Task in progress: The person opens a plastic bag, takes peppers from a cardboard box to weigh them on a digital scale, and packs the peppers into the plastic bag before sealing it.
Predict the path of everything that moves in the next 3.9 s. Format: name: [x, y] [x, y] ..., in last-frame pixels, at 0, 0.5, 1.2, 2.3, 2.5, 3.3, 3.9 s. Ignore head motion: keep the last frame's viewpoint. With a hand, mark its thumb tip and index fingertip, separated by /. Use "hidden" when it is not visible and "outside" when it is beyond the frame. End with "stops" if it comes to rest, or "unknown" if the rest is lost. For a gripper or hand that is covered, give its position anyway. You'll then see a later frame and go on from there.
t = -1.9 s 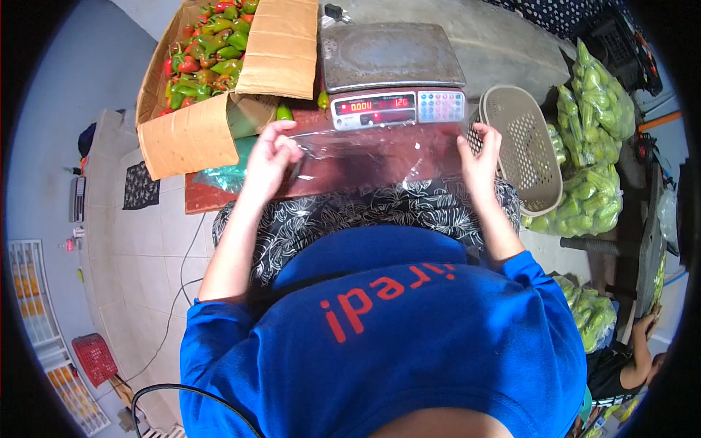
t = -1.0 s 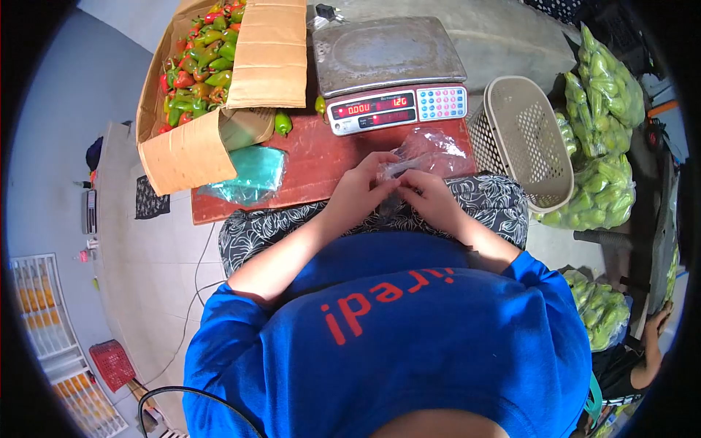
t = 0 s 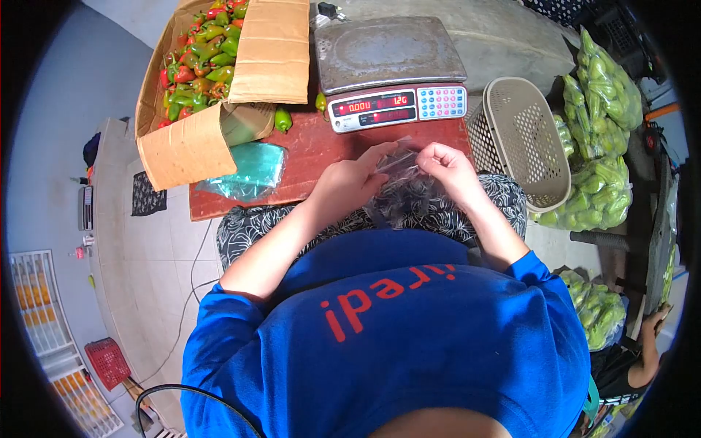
clear plastic bag: [403, 184] [396, 185] [382, 193] [340, 187] [340, 185] [388, 191] [398, 181]
left hand: [379, 179]/[390, 146] [385, 176]/[395, 151] [394, 190]/[397, 161] [399, 189]/[396, 167] [398, 189]/[397, 171] [388, 188]/[390, 158] [377, 173]/[378, 145]
right hand: [419, 163]/[417, 163] [411, 172]/[412, 181] [399, 185]/[402, 189] [396, 196]/[406, 193] [394, 199]/[409, 194] [412, 186]/[411, 181] [420, 157]/[424, 165]

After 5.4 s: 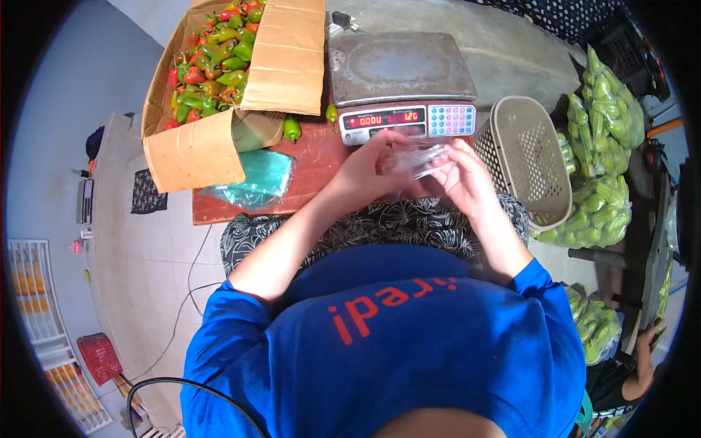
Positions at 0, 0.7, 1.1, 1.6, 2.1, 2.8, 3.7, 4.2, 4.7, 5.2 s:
clear plastic bag: [414, 162] [409, 168] [383, 178] [405, 195] [412, 186] stops
plump light green pepper: [291, 129] [291, 129] [291, 129] [291, 129] [292, 125] [314, 124] [338, 129] [318, 116] [315, 122] [320, 128]
left hand: [407, 175]/[408, 146] [399, 163]/[409, 147] [366, 162]/[364, 137] [383, 210]/[384, 182] [308, 146]/[304, 125] [301, 131]/[303, 120] [325, 157]/[322, 121] [308, 137]/[299, 109] [296, 134]/[323, 124] [299, 135]/[329, 126]
right hand: [448, 147]/[455, 151] [447, 147]/[434, 143] [401, 214]/[385, 195] [432, 180]/[421, 173] [443, 194]/[431, 176] stops

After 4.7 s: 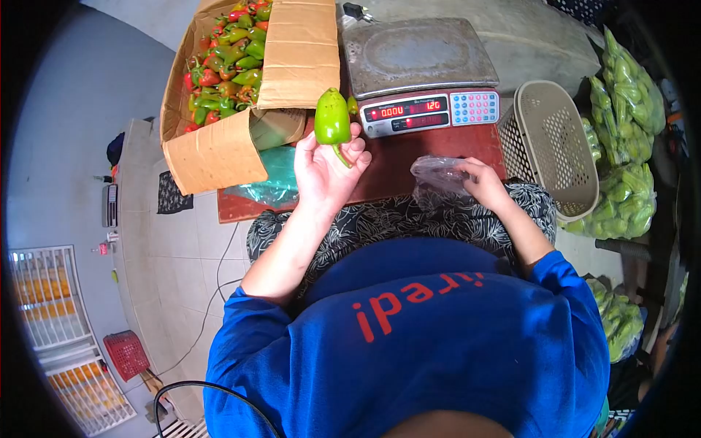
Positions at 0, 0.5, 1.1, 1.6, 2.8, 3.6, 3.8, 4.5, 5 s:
clear plastic bag: [439, 178] [439, 179] [434, 178] [417, 180] [425, 172] [422, 175] [422, 176] [431, 177] [440, 178]
plump light green pepper: [332, 118] [337, 124] [388, 162] [412, 195] [425, 164] [423, 173] [423, 175] [440, 177] [455, 181]
slim olive-green pepper: [352, 105] [352, 105] [352, 105] [352, 105] [349, 103] [322, 126] [331, 130] [384, 126] [411, 133]
red-orange pepper: hidden hidden hidden hidden hidden [345, 144] [352, 149] [355, 106] [371, 108]
left hand: [313, 132]/[341, 120] [316, 133]/[347, 122] [394, 176]/[399, 155] [417, 208]/[414, 180] [352, 109]/[339, 94] [310, 130]/[342, 127] [320, 134]/[351, 134] [384, 144]/[375, 115] [401, 148]/[395, 121]
right hand: [468, 183]/[457, 169] [468, 182]/[456, 168] [461, 186]/[445, 165] [438, 205]/[417, 176] [457, 181]/[443, 153] [454, 184]/[441, 155] [454, 186]/[440, 157] [461, 186]/[448, 157] [468, 188]/[454, 159]

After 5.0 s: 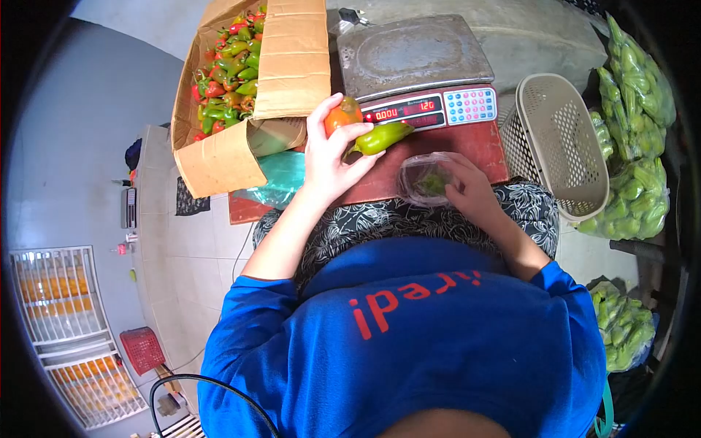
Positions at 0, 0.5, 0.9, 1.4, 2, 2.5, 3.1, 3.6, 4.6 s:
clear plastic bag: [425, 180] [430, 181] [439, 201] [431, 200] [429, 204] [435, 196] [416, 203] [390, 200] [388, 206]
plump light green pepper: [430, 182] [435, 181] [443, 202] [436, 203] [433, 210] [436, 198] [426, 207] [419, 214] [254, 99]
slim olive-green pepper: [382, 137] [341, 99] [334, 87] [402, 59] stops
red-orange pepper: [343, 116] [362, 123] [366, 113] hidden hidden [374, 59] stops
left hand: [378, 151]/[367, 126] [328, 114]/[357, 103] [318, 96]/[356, 91] [403, 68]/[391, 51] [394, 66]/[387, 36] [430, 183]/[431, 177] [430, 226]/[438, 215] [418, 230]/[420, 208] [216, 93]/[216, 91]
right hand: [454, 188]/[439, 160] [456, 191]/[443, 162] [465, 207]/[455, 179] [452, 208]/[438, 183] [453, 211]/[434, 188] [454, 203]/[441, 170] [442, 225]/[421, 196] [424, 226]/[420, 205] [431, 225]/[431, 221]

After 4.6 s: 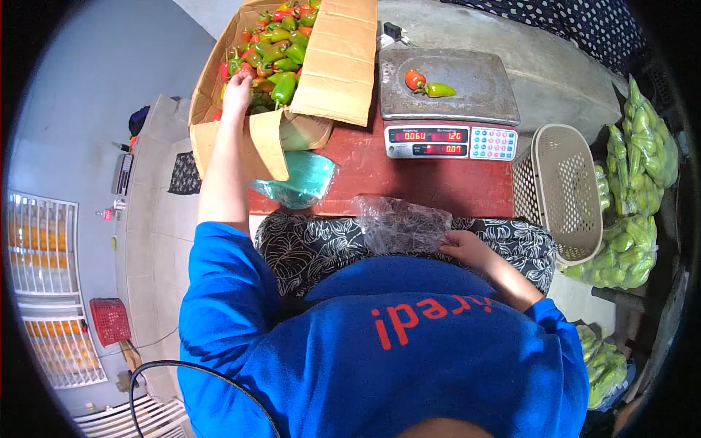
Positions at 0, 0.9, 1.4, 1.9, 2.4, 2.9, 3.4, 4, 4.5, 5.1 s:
clear plastic bag: [402, 224] [403, 223] [406, 220] [405, 219] [408, 218] [406, 219] [410, 214] [409, 217] [410, 215] [421, 205]
plump light green pepper: [284, 89] [284, 89] hidden hidden hidden hidden hidden hidden [294, 80] [407, 136]
small green pepper: hidden [284, 31] [428, 61] [433, 73] stops
left hand: [250, 75]/[249, 73] [277, 23]/[277, 21] [419, 48]/[417, 46] [427, 64]/[419, 57] [290, 66]/[285, 62] [309, 85]/[298, 70] [299, 105]/[296, 97] [296, 99]/[291, 100] [283, 83]/[300, 65] [397, 123]/[419, 111]
right hand: [441, 250]/[440, 245] [440, 252]/[439, 248] [443, 253]/[440, 249] [439, 250]/[438, 248] [439, 249]/[437, 246] [440, 250]/[438, 247] [441, 245]/[441, 241] [440, 246]/[438, 244] [441, 243]/[439, 242] [461, 212]/[457, 191]

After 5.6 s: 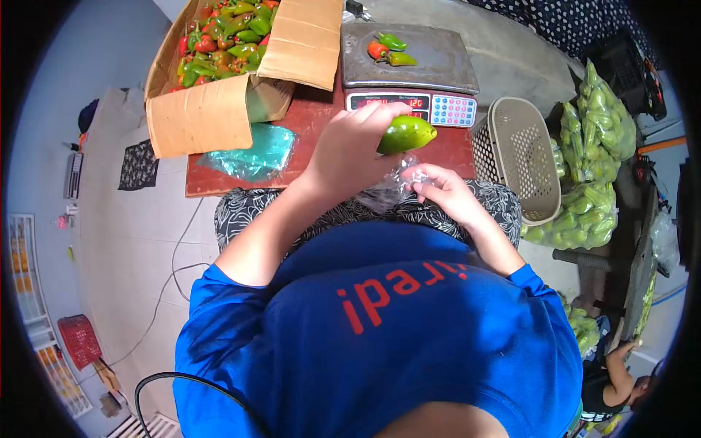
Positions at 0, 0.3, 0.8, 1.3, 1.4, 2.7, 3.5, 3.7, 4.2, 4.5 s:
clear plastic bag: [392, 188] [373, 142] [359, 183] [364, 176] [364, 175] [391, 174] stops
plump light green pepper: [405, 135] [437, 154] [408, 126] [421, 48] stops
glossy dark green pepper: hidden hidden hidden hidden hidden [247, 52] [228, 57] [230, 40] [261, 38] [330, 63]
left hand: [404, 157]/[406, 110] [423, 191]/[429, 135] [350, 194]/[353, 191] [356, 194]/[357, 194] [355, 193]/[357, 194] [253, 75]/[240, 49] [222, 34]/[220, 33] [219, 38]/[206, 27] [230, 38]/[246, 15] [311, 43]/[338, 40]
right hand: [414, 187]/[403, 176] [430, 160]/[413, 145] [407, 137]/[404, 133] [413, 56]/[430, 47] [414, 56]/[428, 44] [406, 172]/[404, 179] stops

